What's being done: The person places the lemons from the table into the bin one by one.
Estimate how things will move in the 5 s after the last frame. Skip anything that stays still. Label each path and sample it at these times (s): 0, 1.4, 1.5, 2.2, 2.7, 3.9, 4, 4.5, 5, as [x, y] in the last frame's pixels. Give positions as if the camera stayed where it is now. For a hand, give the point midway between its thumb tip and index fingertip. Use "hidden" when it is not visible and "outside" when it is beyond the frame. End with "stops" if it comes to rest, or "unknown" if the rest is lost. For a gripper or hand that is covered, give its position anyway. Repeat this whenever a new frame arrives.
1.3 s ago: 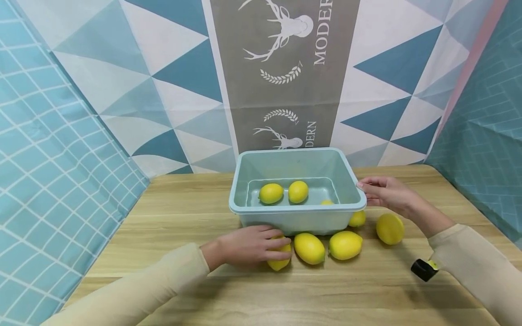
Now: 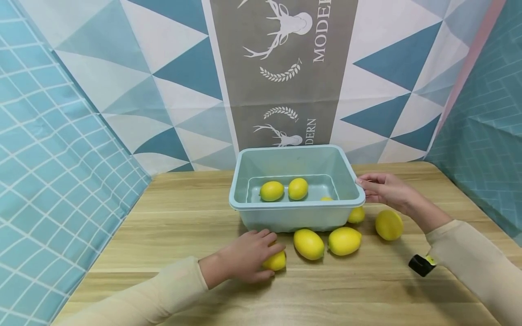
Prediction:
yellow lemon: [272, 258] [272, 261] [272, 261] [273, 262] [274, 260] [275, 254] [275, 254] [278, 249] [281, 238]
left hand: [275, 263] [273, 270] [273, 271] [273, 273] [274, 269] [277, 262] [277, 262] [278, 258] [279, 245]

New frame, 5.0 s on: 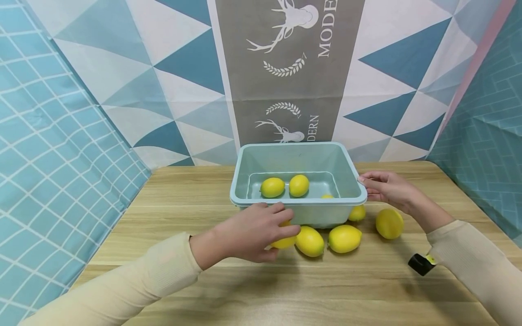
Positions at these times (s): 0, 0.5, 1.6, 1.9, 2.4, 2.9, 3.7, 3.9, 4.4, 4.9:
yellow lemon: [282, 235] [286, 226] [283, 204] [282, 194] [274, 184] [271, 167] [278, 163] [278, 163] [284, 164] [285, 156]
left hand: [281, 242] [285, 235] [283, 210] [281, 201] [275, 190] [274, 172] [280, 168] [282, 168] [288, 168] [286, 159]

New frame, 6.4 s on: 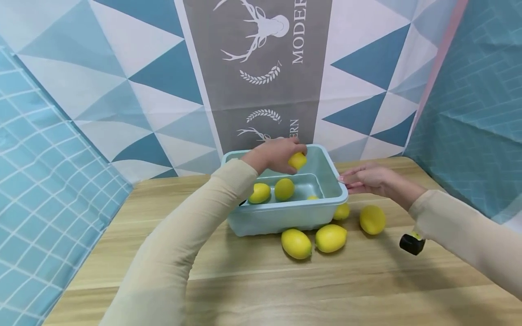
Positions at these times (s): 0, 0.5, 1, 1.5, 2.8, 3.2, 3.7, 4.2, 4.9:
yellow lemon: [297, 160] [294, 197] stops
left hand: [298, 165] [303, 168] [273, 166] [244, 171] [214, 195] stops
right hand: [336, 180] [335, 178] [337, 180] [337, 181] [335, 184] [333, 185] [332, 185] [337, 185] [348, 196]

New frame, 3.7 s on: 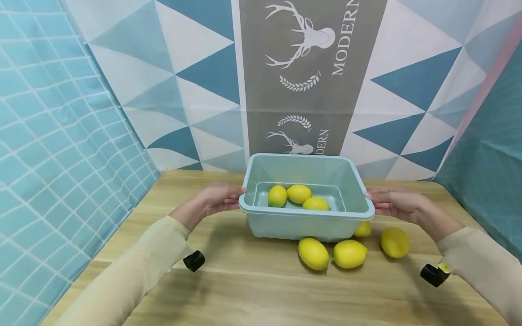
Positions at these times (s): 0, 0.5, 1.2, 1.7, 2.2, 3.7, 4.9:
yellow lemon: [314, 254] [314, 254] [314, 254] [314, 254] [314, 254] [308, 255] [306, 264]
right hand: [359, 198] [365, 198] [374, 210] [378, 228] [353, 243] [301, 263] [300, 275]

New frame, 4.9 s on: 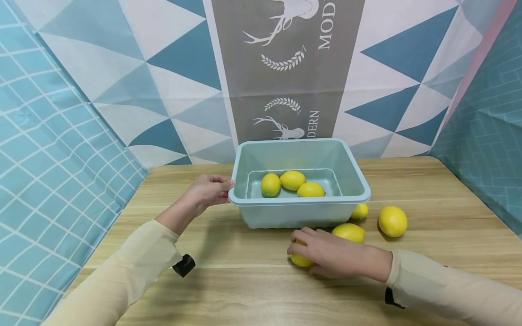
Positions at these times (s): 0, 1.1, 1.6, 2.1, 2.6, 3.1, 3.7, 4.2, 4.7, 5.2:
yellow lemon: [303, 254] [306, 260] [309, 263] [309, 261] [309, 256] [313, 243] [317, 229] [321, 214] [319, 199] [315, 180]
right hand: [296, 267] [299, 269] [303, 272] [302, 271] [303, 266] [306, 253] [311, 239] [315, 223] [312, 207] [307, 188]

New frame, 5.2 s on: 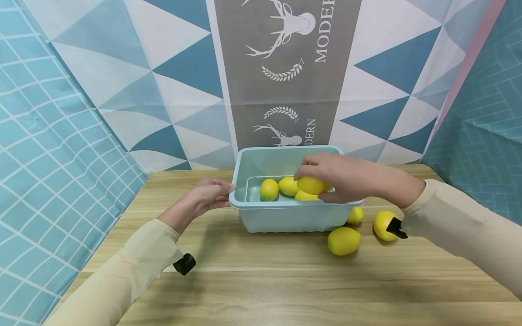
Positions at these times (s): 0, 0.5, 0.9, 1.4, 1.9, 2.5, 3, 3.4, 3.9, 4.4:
yellow lemon: [313, 182] [312, 156] [311, 146] [306, 147] [305, 156] [318, 168] [318, 191] stops
right hand: [306, 191] [304, 163] [302, 152] [298, 155] [299, 162] [308, 174] [305, 170] [301, 169] stops

